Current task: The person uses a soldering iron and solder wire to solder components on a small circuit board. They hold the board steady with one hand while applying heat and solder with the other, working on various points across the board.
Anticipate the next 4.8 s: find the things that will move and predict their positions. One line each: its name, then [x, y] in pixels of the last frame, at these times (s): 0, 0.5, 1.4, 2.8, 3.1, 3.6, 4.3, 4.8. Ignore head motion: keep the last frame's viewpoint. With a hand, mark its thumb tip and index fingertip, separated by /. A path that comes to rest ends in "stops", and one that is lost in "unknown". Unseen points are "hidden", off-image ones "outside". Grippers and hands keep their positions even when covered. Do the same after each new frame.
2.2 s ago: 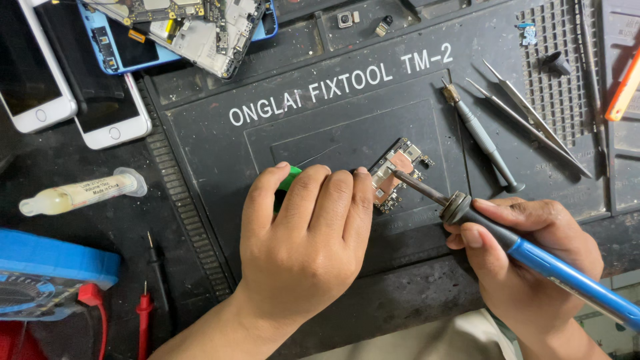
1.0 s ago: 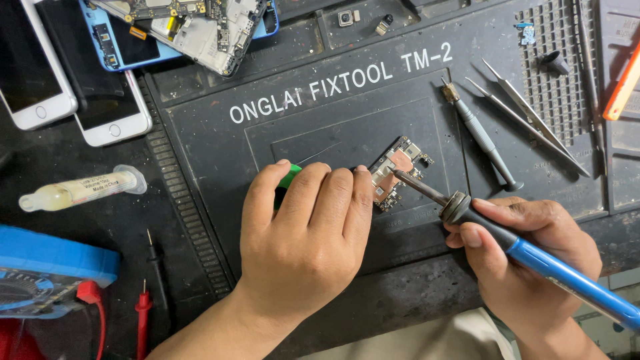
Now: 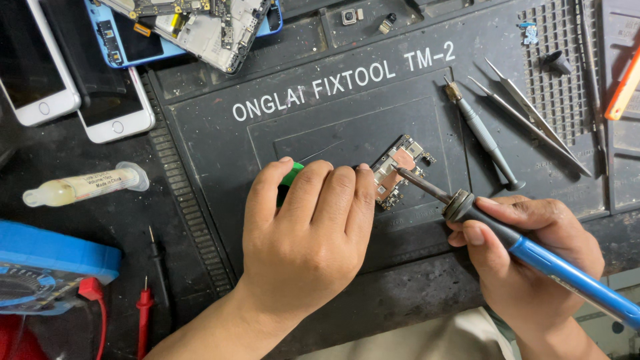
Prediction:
blue-handled soldering iron: [514, 241] [531, 244] [570, 249] [535, 248] [533, 244] [525, 233] [525, 228] [516, 233]
left hand: [364, 169]/[357, 191] [364, 169]/[357, 195] [386, 223]/[392, 223] [395, 238]/[382, 245] [393, 238]/[386, 242] [382, 229]/[374, 232] [384, 232]/[369, 251] [413, 252]/[386, 266]
right hand: [472, 222]/[488, 211] [491, 223]/[507, 216] [537, 245]/[553, 232] [448, 240]/[501, 235] [438, 242]/[501, 232] [436, 228]/[497, 221] [431, 220]/[505, 216] [426, 226]/[501, 218]

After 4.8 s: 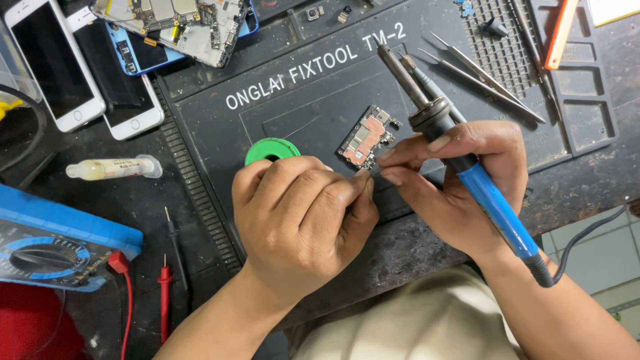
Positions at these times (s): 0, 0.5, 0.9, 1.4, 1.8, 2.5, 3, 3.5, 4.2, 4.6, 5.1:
blue-handled soldering iron: [461, 161] [551, 175] [543, 161] [532, 176] [521, 188] [527, 186] [456, 164] [454, 161] [475, 158] [466, 169] [520, 147]
left hand: [368, 177]/[351, 196] [347, 164]/[350, 166] [356, 166]/[360, 170] [373, 186]/[367, 195] [364, 196]/[365, 200] [363, 188]/[359, 192] [372, 186]/[366, 187] [386, 189]/[380, 159] [401, 202]/[383, 166] [374, 184]/[374, 180] [349, 168]/[349, 175]
right hand: [391, 172]/[445, 149] [519, 178]/[528, 159] [509, 153]/[510, 146] [482, 177]/[502, 165] [475, 180]/[496, 174] [502, 178]/[494, 171] [398, 173]/[429, 164] [412, 165]/[425, 162] [406, 164]/[450, 164] [407, 178]/[443, 174] [479, 150]/[488, 140]

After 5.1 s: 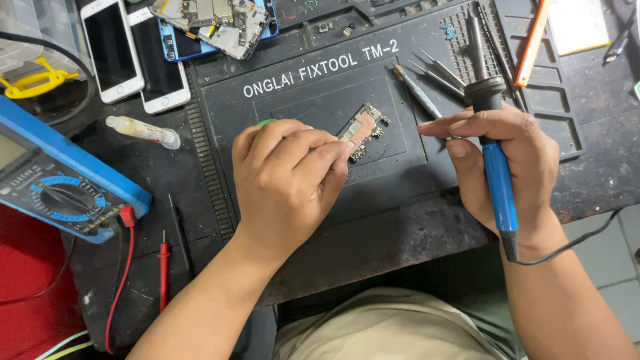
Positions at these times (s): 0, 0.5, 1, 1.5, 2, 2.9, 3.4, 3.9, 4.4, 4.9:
blue-handled soldering iron: [489, 138] [485, 190] [490, 191] [489, 189] [488, 187] [477, 204] [460, 208] [440, 214] [431, 215] [429, 215]
green solder wire spool: [271, 133] [271, 133] [271, 133] [272, 142] [273, 143] [332, 159] hidden hidden hidden hidden
left hand: [341, 143]/[341, 153] [335, 136]/[340, 142] [325, 141]/[325, 155] [308, 152]/[304, 162] [303, 149]/[275, 109] [343, 132]/[333, 140] [352, 120]/[340, 133] [360, 118]/[343, 132] stops
right hand: [454, 138]/[463, 133] [462, 186]/[480, 163] [451, 186]/[487, 166] [453, 185]/[486, 163] [452, 182]/[486, 161] [441, 193]/[469, 179] [423, 190]/[461, 182] [410, 197]/[433, 193] [403, 200]/[425, 194] [401, 201]/[423, 192]

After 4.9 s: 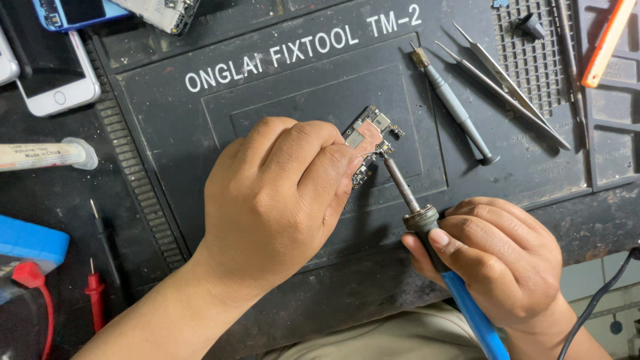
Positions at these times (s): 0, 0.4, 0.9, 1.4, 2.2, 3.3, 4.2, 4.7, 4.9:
left hand: [359, 138]/[330, 165] [353, 140]/[331, 162] [361, 139]/[332, 161] [355, 140]/[331, 164] [365, 139]/[332, 160] [366, 139]/[331, 165] [345, 147]/[333, 168] stops

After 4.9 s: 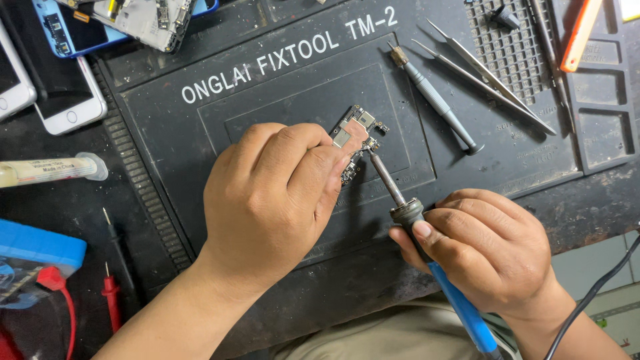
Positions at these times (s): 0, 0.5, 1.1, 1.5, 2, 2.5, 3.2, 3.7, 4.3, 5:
green solder wire spool: hidden hidden hidden hidden [261, 167] [228, 136] [219, 141] stops
left hand: [329, 144]/[320, 166] [331, 146]/[322, 164] [330, 145]/[321, 167] [318, 150]/[317, 169] [273, 121]/[270, 131] [272, 114]/[248, 94] [355, 178]/[301, 144] [351, 172]/[302, 151] [350, 173]/[303, 154] [349, 172]/[302, 156]

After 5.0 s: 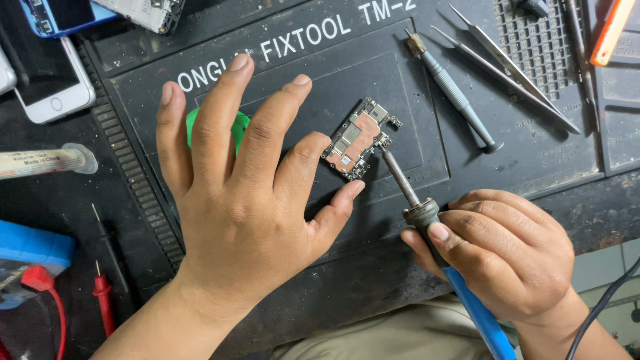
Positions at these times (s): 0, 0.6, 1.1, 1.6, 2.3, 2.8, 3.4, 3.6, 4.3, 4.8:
blue-handled soldering iron: [447, 262] [446, 263] [472, 269] [554, 237] [562, 189] [564, 188] [553, 188] stops
small circuit board with copper shield: [360, 139] [360, 139] [356, 141] [351, 143] [345, 146] stops
left hand: [362, 172]/[309, 153] [363, 181]/[310, 152] [361, 170]/[303, 158] [350, 167]/[299, 159] [355, 176]/[297, 168] [351, 169]/[292, 168] [355, 173]/[293, 165] [352, 179]/[294, 168] [352, 179]/[294, 164] [349, 185]/[295, 163]
right hand: [408, 236]/[442, 236] [406, 238]/[441, 235] [426, 234]/[459, 230] [490, 217]/[532, 198] [515, 169]/[526, 170] [510, 168]/[531, 166] [496, 171]/[524, 168] [494, 172]/[521, 168] [493, 176]/[524, 167] [493, 177]/[523, 168]

